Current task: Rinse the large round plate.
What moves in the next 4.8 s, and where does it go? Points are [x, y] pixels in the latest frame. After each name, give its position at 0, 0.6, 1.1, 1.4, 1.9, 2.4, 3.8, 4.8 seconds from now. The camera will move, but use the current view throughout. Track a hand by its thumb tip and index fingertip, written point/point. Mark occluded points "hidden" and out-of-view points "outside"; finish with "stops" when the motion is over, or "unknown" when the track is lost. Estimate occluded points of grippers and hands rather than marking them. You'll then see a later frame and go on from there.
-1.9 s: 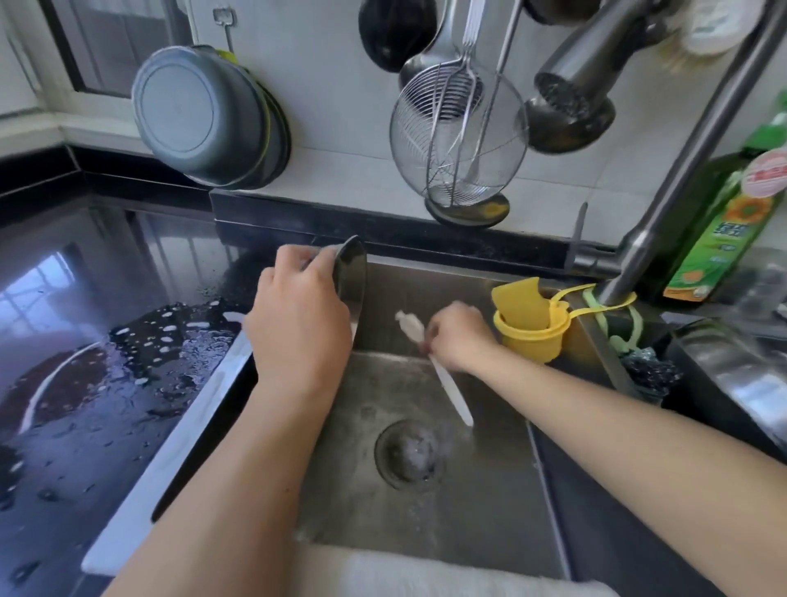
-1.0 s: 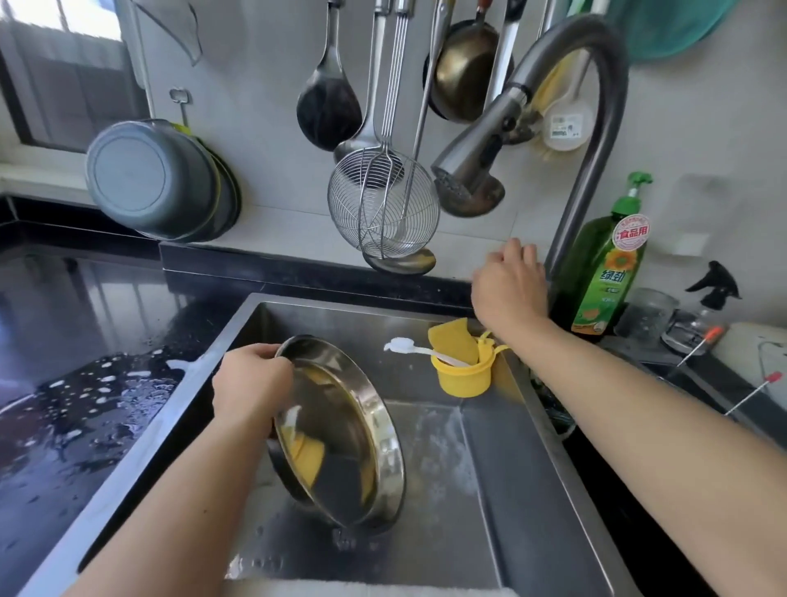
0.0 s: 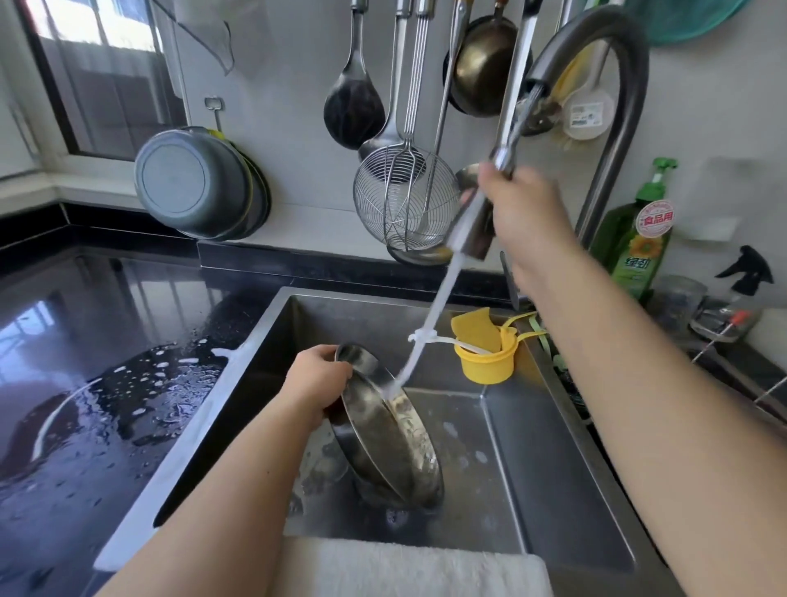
large round steel plate: [386, 427] [404, 431] [419, 431] [447, 444] [458, 446] [392, 412] [388, 410] [370, 418]
pull-out faucet spray head: [480, 215] [417, 293] [418, 309] [431, 312] [464, 329] [491, 306] [426, 313] [483, 309]
left hand: [347, 373]/[355, 355] [362, 358]/[376, 356] [377, 368]/[397, 341] [394, 424]/[412, 417] [401, 418]/[408, 419] [368, 337]/[371, 357] [334, 351]/[355, 343] [386, 336]/[385, 350]
right hand: [482, 162]/[472, 181] [413, 267]/[412, 277] [419, 284]/[420, 287] [425, 284]/[432, 292] [453, 301]/[461, 302] [478, 284]/[487, 289] [423, 289]/[431, 290] [470, 289]/[484, 283]

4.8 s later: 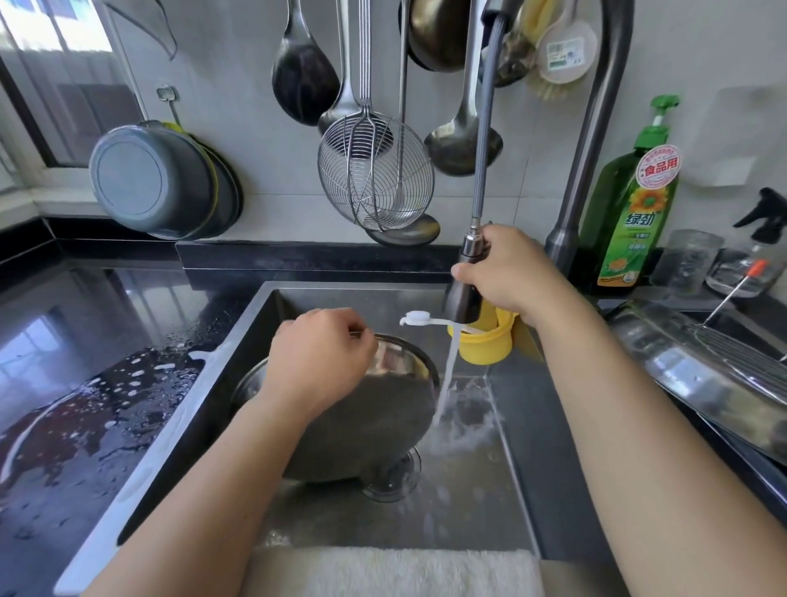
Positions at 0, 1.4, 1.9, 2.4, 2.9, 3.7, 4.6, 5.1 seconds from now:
large round steel plate: [350, 412] [397, 416] [415, 419] [378, 417] [402, 407] [385, 413] [421, 436] [583, 418]
pull-out faucet spray head: [466, 286] [420, 305] [404, 281] [423, 313] [464, 319] [438, 279] [456, 80] [456, 80]
wire steamer rack with red-tipped legs: [744, 351] [744, 351] [744, 351] [744, 351] [744, 351] [744, 351] outside outside
left hand: [362, 324]/[363, 339] [349, 321]/[351, 355] [346, 325]/[355, 351] [330, 316]/[335, 350] [335, 301]/[349, 339] [333, 305]/[319, 350] [427, 313]/[423, 317] [485, 290]/[527, 293]
right hand: [449, 265]/[465, 257] [414, 276]/[417, 273] [408, 257]/[418, 249] [418, 280]/[430, 269] [445, 289]/[457, 280] [472, 308]/[451, 281] [784, 301]/[785, 298] outside

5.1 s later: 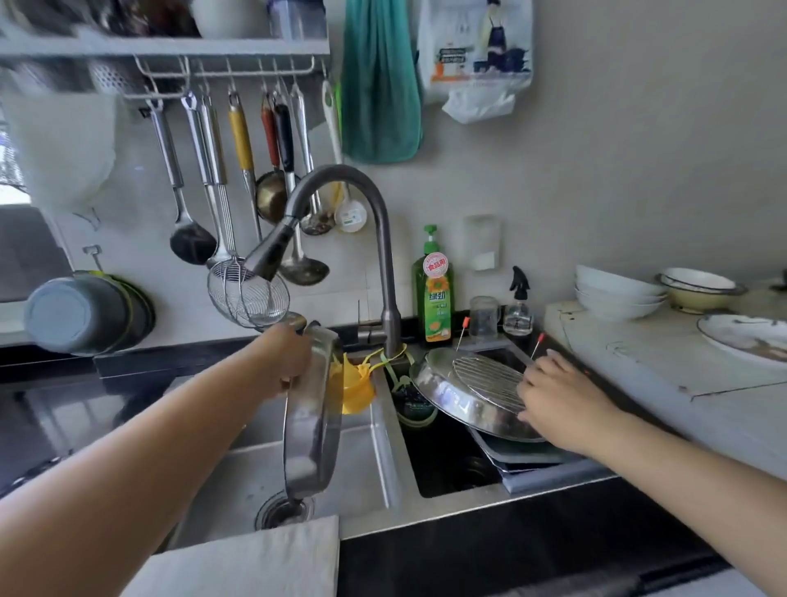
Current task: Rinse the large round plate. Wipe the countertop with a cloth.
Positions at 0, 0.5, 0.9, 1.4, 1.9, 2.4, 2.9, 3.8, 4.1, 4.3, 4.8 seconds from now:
large round steel plate: [314, 412] [365, 302] [445, 327] [491, 383] [447, 401] stops
wire steamer rack with red-tipped legs: [496, 382] [519, 341] [555, 309] [512, 342] [487, 382] [388, 398] stops
white cloth: [240, 564] [240, 564] [240, 564] [240, 564] [240, 564] outside outside outside [107, 421] [133, 395] outside
left hand: [295, 359]/[313, 357] [326, 251]/[323, 242] [400, 321]/[408, 311] [435, 380]/[435, 395] [320, 397]/[325, 406] [120, 593]/[121, 578] [204, 576]/[176, 517] outside/[27, 504] [118, 410]/[129, 391] [132, 394]/[146, 378] outside
right hand: [519, 414]/[525, 394] [535, 364]/[540, 368] [577, 316]/[580, 322] [543, 380]/[531, 371] [415, 356]/[438, 382] outside/[202, 563] outside/[248, 532] outside/[13, 531] [116, 408]/[121, 397] [130, 385]/[140, 382] outside

